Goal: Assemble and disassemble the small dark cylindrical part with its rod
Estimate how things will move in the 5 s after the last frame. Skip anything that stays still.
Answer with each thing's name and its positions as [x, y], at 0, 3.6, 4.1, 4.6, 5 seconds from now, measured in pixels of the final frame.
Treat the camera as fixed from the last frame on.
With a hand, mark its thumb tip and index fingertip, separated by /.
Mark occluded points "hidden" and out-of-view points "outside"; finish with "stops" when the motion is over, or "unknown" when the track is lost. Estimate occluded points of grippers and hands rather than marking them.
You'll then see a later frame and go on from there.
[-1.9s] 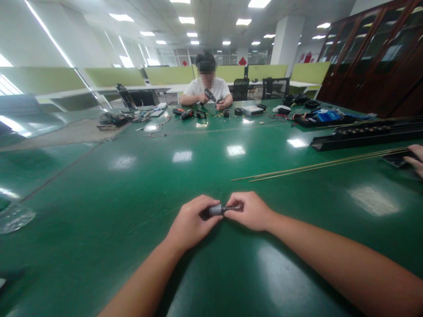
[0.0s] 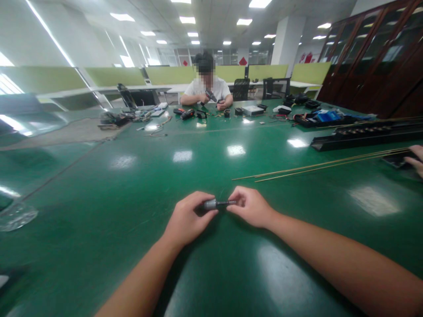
small dark cylindrical part with rod: [211, 204] hidden hidden [142, 228] [206, 203]
right hand: [229, 209]/[230, 204] [221, 231]/[220, 223] [222, 232]/[220, 223] [222, 224]/[221, 220] [230, 206]/[224, 197]

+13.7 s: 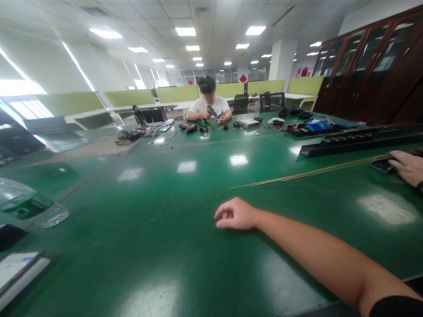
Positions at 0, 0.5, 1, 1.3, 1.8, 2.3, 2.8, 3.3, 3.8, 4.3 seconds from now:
small dark cylindrical part with rod: hidden hidden [146, 230] [217, 206] [213, 213] [210, 207] [211, 209] stops
right hand: [217, 228]/[215, 220] [217, 228]/[215, 220] [217, 229]/[215, 221] [219, 224]/[227, 217] [219, 229]/[224, 220] [220, 217]/[219, 205] [222, 213]/[219, 205] [219, 211]/[219, 210] [220, 213]/[219, 211] [221, 213]/[220, 211]

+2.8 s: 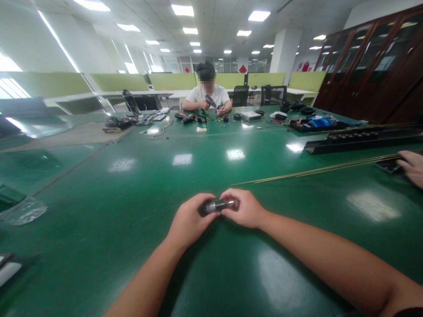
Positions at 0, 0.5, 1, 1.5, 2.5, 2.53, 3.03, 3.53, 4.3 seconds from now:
small dark cylindrical part with rod: [212, 207] [213, 209] [213, 210] [213, 209] [211, 207] [210, 207] [207, 206] [204, 204] [185, 190]
left hand: [217, 212]/[216, 201] [218, 213]/[218, 206] [218, 214]/[218, 207] [218, 213]/[218, 207] [214, 212]/[214, 205] [214, 211]/[214, 205] [212, 210]/[211, 202] [209, 209]/[208, 201] [194, 190]/[185, 181]

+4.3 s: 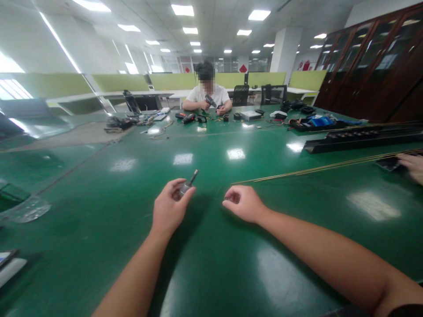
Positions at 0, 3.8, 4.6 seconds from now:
small dark cylindrical part with rod: [185, 188] [141, 234] [210, 203]
left hand: [194, 188]/[185, 179] [165, 235]/[159, 224] [217, 209]/[216, 199]
right hand: [225, 202]/[226, 200] [216, 227]/[216, 221] [230, 205]/[220, 191]

